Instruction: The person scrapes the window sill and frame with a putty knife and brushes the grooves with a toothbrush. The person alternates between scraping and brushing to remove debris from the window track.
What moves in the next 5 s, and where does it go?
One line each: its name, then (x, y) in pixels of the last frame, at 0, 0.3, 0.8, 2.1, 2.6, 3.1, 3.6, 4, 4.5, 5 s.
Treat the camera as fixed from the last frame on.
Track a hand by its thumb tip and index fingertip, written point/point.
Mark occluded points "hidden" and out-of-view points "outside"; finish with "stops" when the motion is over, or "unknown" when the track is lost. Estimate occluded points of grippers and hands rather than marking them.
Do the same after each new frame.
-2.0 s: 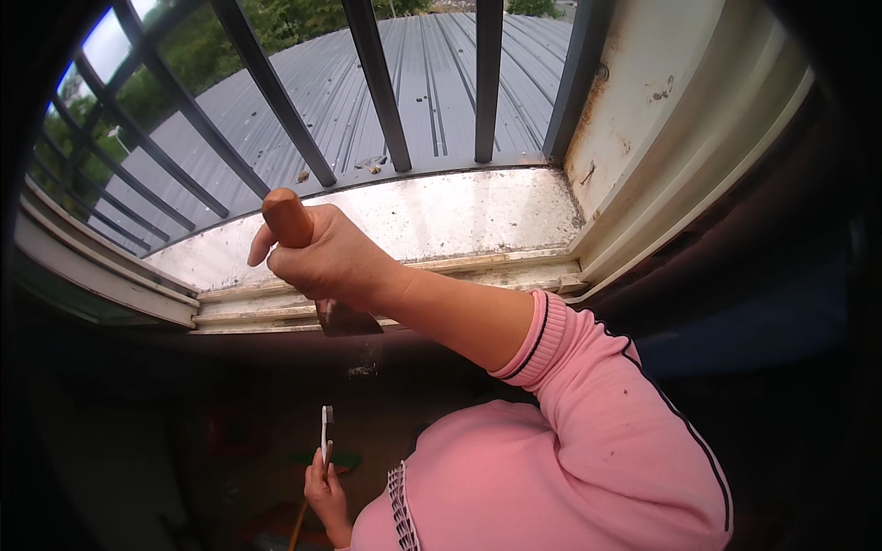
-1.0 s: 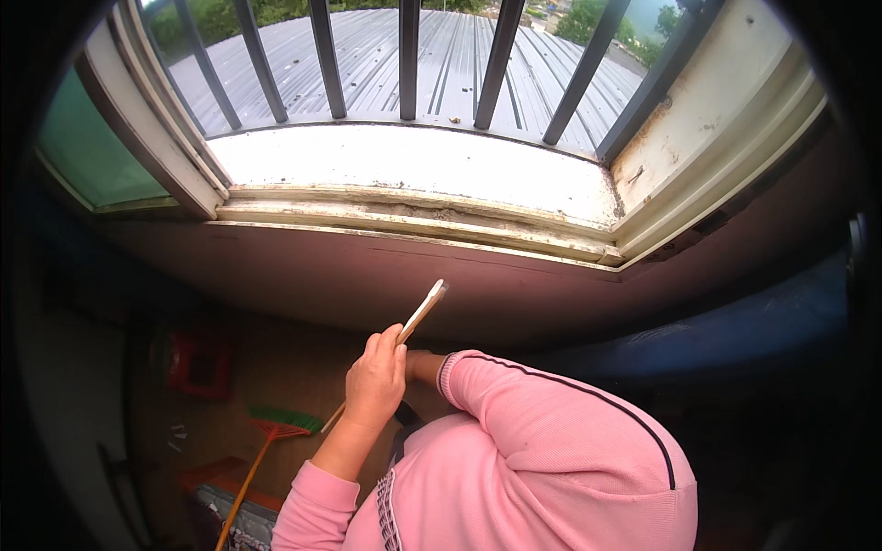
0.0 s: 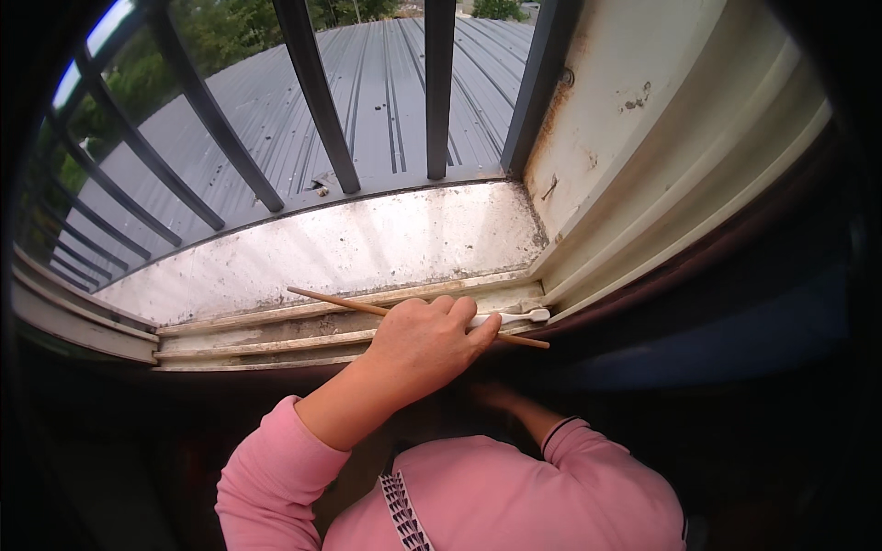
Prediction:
putty knife with wooden handle: hidden hidden hidden (415, 406) (423, 401) (368, 405) (285, 374) (253, 350) (320, 361) (410, 329)
white toothbrush: (489, 320) (421, 337) (369, 345) (163, 401) (196, 383) (220, 373) (231, 375) (204, 339) (146, 333) (258, 357)
wooden chopstick: (418, 318) (351, 340) (305, 348) (159, 386) (189, 354) (218, 376) (226, 398) (168, 375) (144, 336) (242, 374)
left hand: (464, 338)/(496, 319) (381, 353)/(413, 337) (336, 360)/(366, 346) (165, 409)/(168, 388) (194, 367)/(196, 373) (232, 385)/(223, 367) (242, 384)/(238, 380) (196, 349)/(193, 345) (152, 345)/(148, 349) (246, 356)/(246, 359)
right hand: (473, 396)/(464, 390) (485, 389)/(479, 383) (477, 389)/(467, 375) (418, 417)/(406, 411) (421, 414)/(408, 406) (356, 419)/(338, 409) (268, 393)/(261, 384) (201, 338)/(197, 336) (296, 384)/(282, 370) (392, 324)/(372, 315)

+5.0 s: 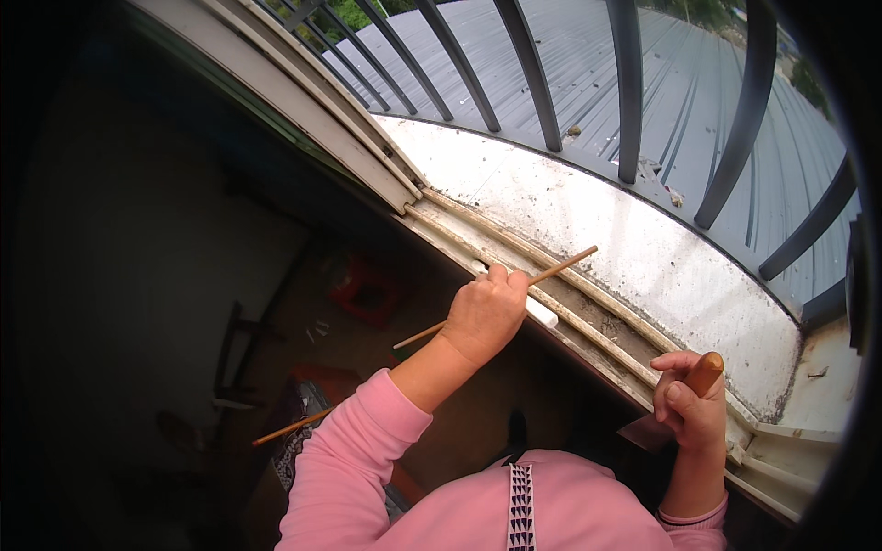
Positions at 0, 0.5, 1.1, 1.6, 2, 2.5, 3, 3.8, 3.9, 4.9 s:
putty knife with wooden handle: (675, 404) (681, 406) (704, 394) (565, 337) (601, 265) (609, 268) (570, 280) (581, 250) (581, 250) hidden
white toothbrush: (521, 298) (522, 303) (540, 367) (418, 392) (417, 413) (416, 416) (414, 420) (437, 440) (439, 440) (450, 443)
wooden chopstick: (493, 299) (520, 286) (551, 346) (422, 377) (417, 396) (418, 397) (417, 401) (440, 422) (442, 423) (443, 443)
left hand: (509, 287)/(508, 291) (522, 290)/(514, 292) (546, 344)/(560, 329) (424, 382)/(423, 374) (420, 408)/(420, 404) (421, 412)/(419, 407) (419, 415)/(417, 412) (443, 436)/(441, 430) (444, 437)/(443, 432) (450, 442)/(445, 440)
right hand: (669, 388)/(657, 363) (669, 391)/(658, 371) (707, 382)/(697, 353) (531, 325)/(519, 311) (586, 216)/(581, 203) (609, 206)/(603, 191) (543, 239)/(524, 230) (566, 199)/(558, 185) (567, 198)/(558, 183) (571, 276)/(567, 271)

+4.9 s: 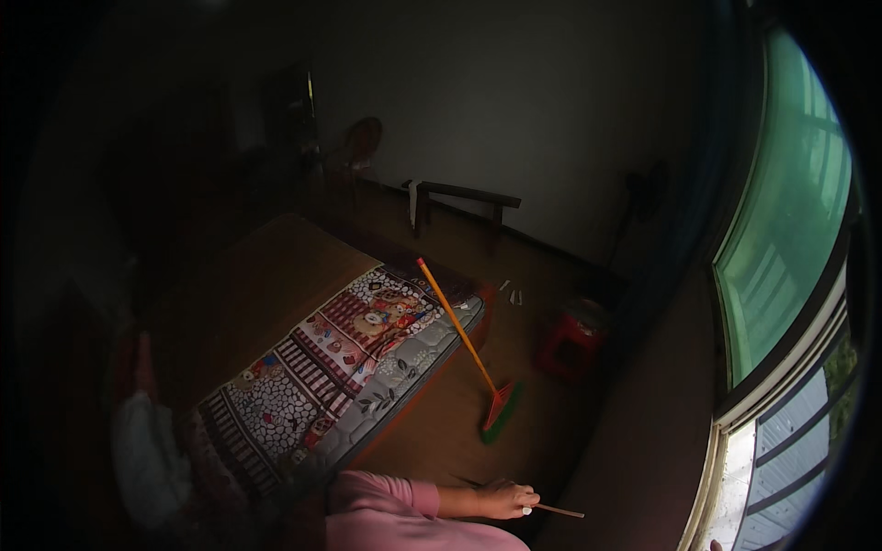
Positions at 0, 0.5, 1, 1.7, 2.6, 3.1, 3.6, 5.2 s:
white toothbrush: (526, 510) (493, 475) (489, 469) (506, 492) (484, 501) (498, 511) (500, 512) (503, 501)
wooden chopstick: (524, 503) (480, 467) (480, 470) (493, 492) (501, 500) (483, 504) (489, 506) (494, 501)
left hand: (528, 510)/(527, 504) (495, 476)/(492, 471) (495, 476)/(489, 474) (509, 500)/(503, 497) (487, 504)/(491, 501) (498, 512)/(495, 507) (500, 519)/(498, 515) (511, 512)/(512, 507)
right hand: outside (667, 475)/(671, 470) (666, 469)/(671, 461) (703, 482)/(709, 473) (748, 544)/(757, 531) (735, 522)/(743, 512) (746, 538)/(754, 528) (727, 550)/(732, 545)

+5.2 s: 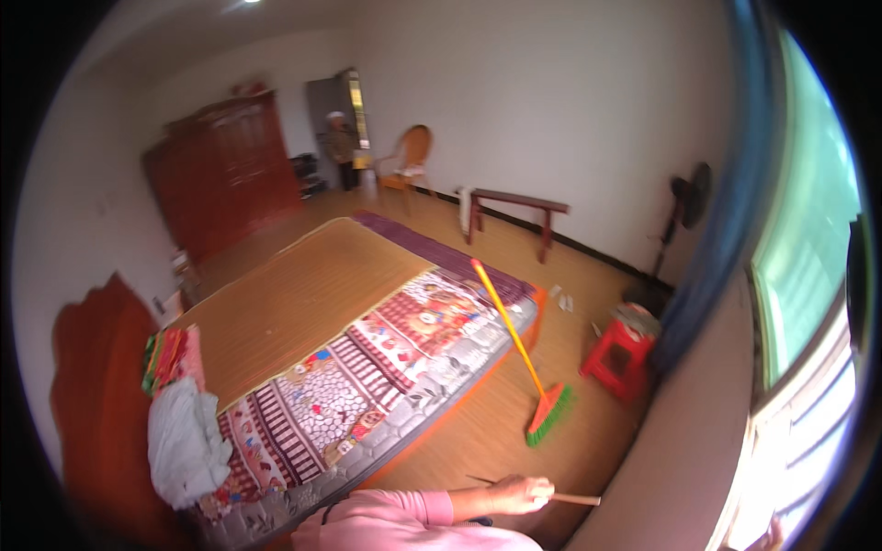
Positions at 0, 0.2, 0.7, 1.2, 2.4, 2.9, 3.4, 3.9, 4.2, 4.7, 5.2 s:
putty knife with wooden handle: hidden outside hidden (689, 515) (711, 498) (767, 528) (774, 495) (757, 526) (727, 548) outside outside
white toothbrush: (540, 492) (580, 461) (669, 499) (619, 455) (528, 454) (509, 464) (530, 489) (558, 500) (566, 505) stops
wooden chopstick: (532, 492) (586, 439) (661, 494) (610, 442) (524, 452) (508, 456) (535, 480) (562, 494) (571, 502) stops
left hand: (547, 502)/(549, 498) (586, 463)/(594, 461) (669, 503)/(679, 501) (615, 455)/(625, 452) (528, 456)/(535, 447) (511, 468)/(517, 464) (530, 491)/(538, 488) (557, 503)/(565, 500) (566, 507)/(576, 504) stops

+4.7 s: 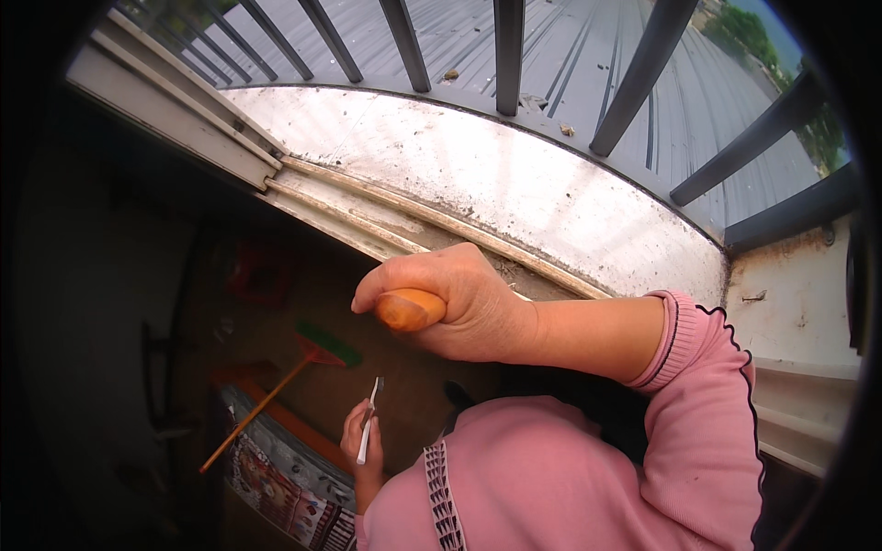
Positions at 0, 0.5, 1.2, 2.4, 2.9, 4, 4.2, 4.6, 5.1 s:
putty knife with wooden handle: (413, 310) (458, 266) hidden hidden (453, 235) (473, 212) (484, 212) (500, 211) (458, 217)
white toothbrush: (369, 420) (371, 421) (372, 438) (391, 466) (388, 459) (392, 414) (390, 420) (389, 435) (394, 446)
wooden chopstick: (367, 419) (369, 419) (366, 442) (387, 470) (389, 455) (388, 417) (389, 421) (388, 435) (393, 447)
left hand: (374, 420)/(367, 410) (378, 420)/(372, 412) (377, 433)/(368, 429) (396, 463)/(387, 453) (390, 458)/(385, 452) (397, 414)/(397, 407) (394, 419)/(392, 412) (394, 433)/(390, 428) (398, 443)/(396, 437)
right hand: (388, 312)/(368, 304) (430, 277)/(411, 272) (358, 227)/(350, 206) (350, 217)/(358, 205) (408, 199)/(400, 188) (438, 174)/(434, 163) (457, 157)/(456, 149) (487, 140)/(483, 130) (407, 174)/(395, 162)

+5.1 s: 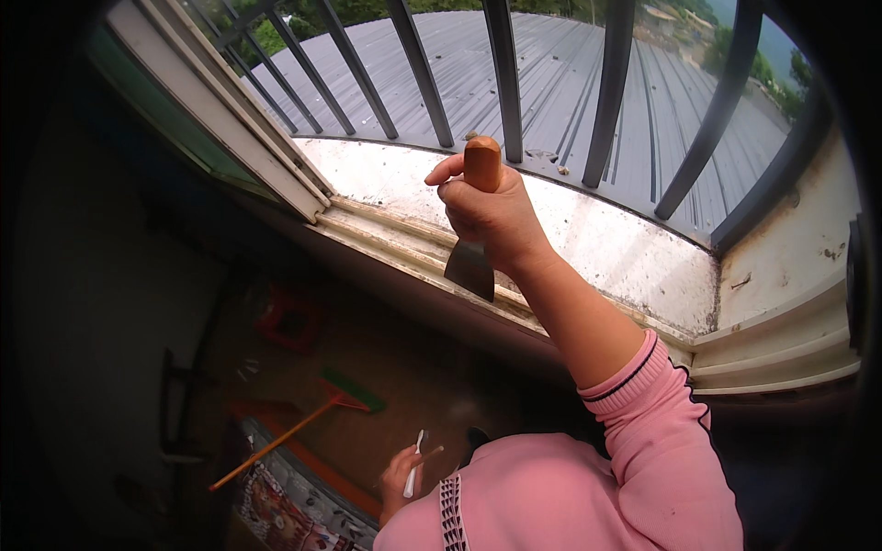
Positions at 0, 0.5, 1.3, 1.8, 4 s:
putty knife with wooden handle: (477, 225) (453, 221) (457, 221) (514, 230) (499, 235)
white toothbrush: (415, 464) (432, 463) (420, 459) (440, 449) (426, 456)
wooden chopstick: (413, 466) (427, 467) (416, 462) (435, 452) (421, 459)
left hand: (419, 462)/(417, 456) (436, 464)/(439, 457) (425, 459)/(423, 452) (445, 452)/(446, 443) (431, 461)/(430, 449)
right hand: (441, 194)/(433, 186) (423, 200)/(414, 199) (424, 198)/(407, 189) (486, 209)/(475, 202) (469, 241)/(456, 234)

